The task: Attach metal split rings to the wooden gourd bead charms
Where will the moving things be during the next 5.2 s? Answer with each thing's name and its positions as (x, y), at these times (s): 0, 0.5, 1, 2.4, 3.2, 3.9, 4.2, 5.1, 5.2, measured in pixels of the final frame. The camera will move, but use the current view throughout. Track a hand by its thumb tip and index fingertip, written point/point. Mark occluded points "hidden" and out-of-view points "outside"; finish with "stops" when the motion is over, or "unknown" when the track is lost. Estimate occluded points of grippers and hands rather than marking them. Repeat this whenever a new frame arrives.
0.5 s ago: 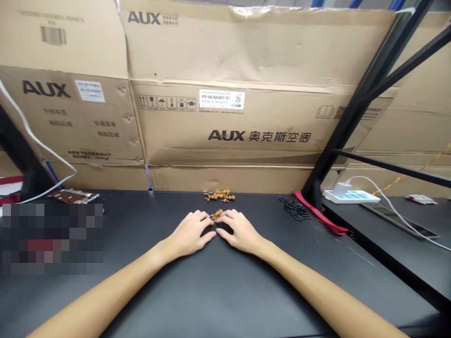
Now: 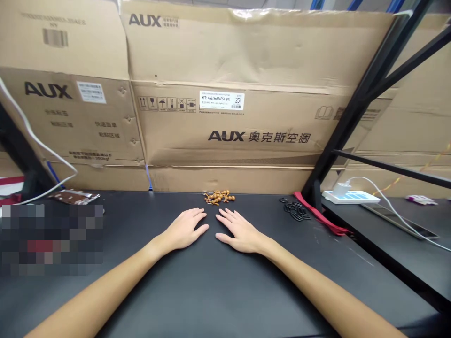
wooden gourd bead charm: (214, 200) (214, 200) (214, 200) (214, 200) (219, 219) (225, 221) (221, 226) (218, 223) (217, 224)
left hand: (207, 226)/(208, 216) (207, 226)/(208, 216) (207, 227)/(207, 216) (212, 221)/(210, 208) (214, 232)/(216, 221) (214, 232)/(217, 224) (213, 229)/(215, 230) stops

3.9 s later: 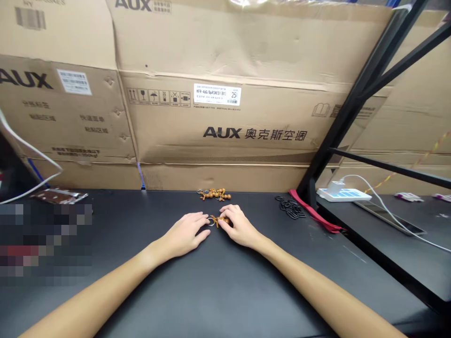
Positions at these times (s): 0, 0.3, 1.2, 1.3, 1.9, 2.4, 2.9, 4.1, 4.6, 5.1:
wooden gourd bead charm: (221, 221) (216, 226) (212, 223) (212, 224) (213, 227) (213, 222) (215, 226) stops
left hand: (209, 232)/(212, 224) (207, 229)/(210, 230) stops
right hand: (220, 221)/(220, 223) (214, 230)/(212, 230) (218, 221)/(217, 224) (216, 224)/(215, 226) (215, 225)/(214, 227) (219, 219)/(218, 223) (213, 228)/(211, 229) (216, 228)/(215, 230) stops

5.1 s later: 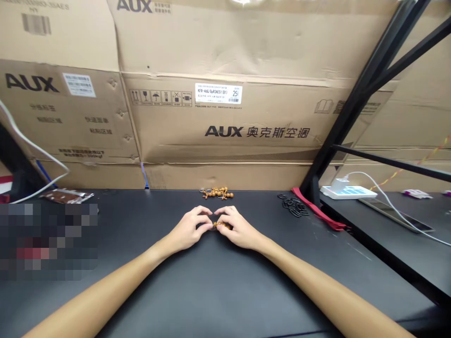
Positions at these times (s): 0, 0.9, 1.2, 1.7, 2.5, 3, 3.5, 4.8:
wooden gourd bead charm: (209, 193) (209, 193) (209, 193) (209, 193) (209, 193) (209, 193) (209, 193) (220, 224)
metal split ring: hidden (213, 223) (210, 225) (210, 227) (210, 228) (201, 216) (197, 205) (194, 202)
left hand: (211, 224)/(212, 230) (210, 220)/(212, 227) (209, 218)/(209, 227) (209, 223)/(213, 222) (208, 226)/(206, 232) (196, 213)/(199, 215) (202, 215)/(200, 209) (210, 226)/(215, 222)
right hand: (219, 227)/(218, 231) (220, 225)/(219, 229) (221, 226)/(219, 230) (220, 228)/(218, 231) (217, 230)/(217, 234) (222, 218)/(219, 217) (227, 216)/(221, 217) (221, 225)/(221, 226)

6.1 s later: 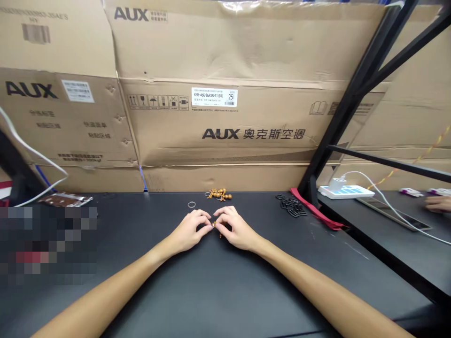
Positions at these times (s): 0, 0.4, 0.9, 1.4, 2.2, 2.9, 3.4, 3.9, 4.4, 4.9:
right hand: (217, 225)/(220, 233) (217, 226)/(220, 234) (215, 228)/(218, 236) (214, 227)/(216, 235) (216, 226)/(216, 232) (218, 220)/(225, 235) (221, 220)/(220, 223) (218, 230)/(215, 232) stops

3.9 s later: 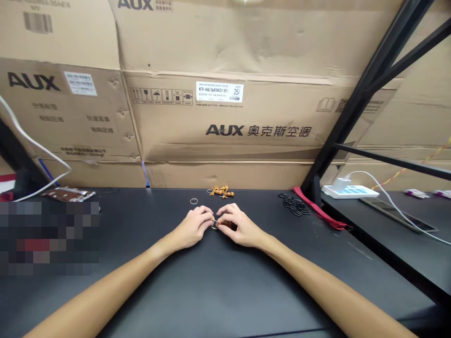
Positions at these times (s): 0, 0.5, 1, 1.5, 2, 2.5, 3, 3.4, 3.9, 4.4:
wooden gourd bead charm: (223, 223) (221, 225) (222, 225) (222, 225) (222, 226) (225, 227) (227, 222) (228, 216) (231, 208) hidden
metal split ring: (214, 225) hidden hidden hidden hidden (207, 223) (203, 214) (199, 211) (194, 205) (189, 202)
left hand: (211, 220)/(214, 227) (213, 223)/(216, 224) (211, 222)/(213, 223) (211, 224)/(214, 226) (211, 222)/(213, 226) (205, 219)/(203, 223) (203, 217)/(204, 208) (199, 213)/(202, 208) (197, 211)/(194, 201) (219, 202)/(216, 194)
right hand: (220, 227)/(218, 228) (217, 227)/(217, 231) (216, 228)/(215, 230) (216, 228)/(215, 231) (216, 228)/(215, 231) (217, 228)/(215, 231) (219, 224)/(219, 217) (224, 217)/(224, 216) (232, 210)/(229, 211) (233, 206)/(229, 206)

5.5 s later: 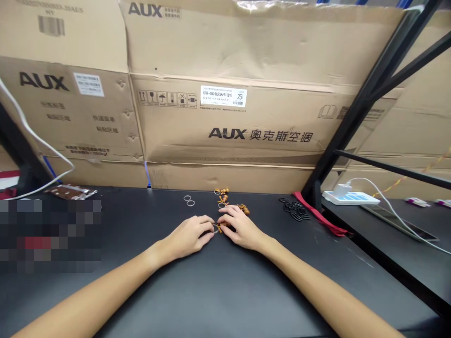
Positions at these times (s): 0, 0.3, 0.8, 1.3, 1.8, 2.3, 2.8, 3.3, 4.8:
wooden gourd bead charm: (220, 227) (219, 226) (219, 224) (219, 223) (217, 226) (217, 227) (222, 221) (229, 214) (245, 210)
wooden gourd bead charm: (224, 199) (224, 199) (224, 199) (224, 199) (224, 199) (224, 199) (224, 199) (224, 199) (216, 225)
metal split ring: (214, 228) (213, 231) (213, 227) (212, 225) (212, 225) (212, 224) (213, 224) (198, 213) (195, 210)
left hand: (213, 233)/(217, 236) (214, 234)/(213, 236) (212, 230)/(214, 234) (211, 228)/(213, 233) (212, 229)/(213, 234) (213, 230)/(213, 234) (210, 228)/(210, 232) (198, 216)/(196, 215) (212, 233)/(211, 231)
right hand: (223, 226)/(218, 225) (222, 226)/(221, 226) (221, 225)/(220, 224) (221, 223)/(220, 223) (219, 227)/(215, 226) (218, 228)/(215, 226) (224, 221)/(221, 219) (234, 212)/(230, 209) (218, 230)/(215, 226)

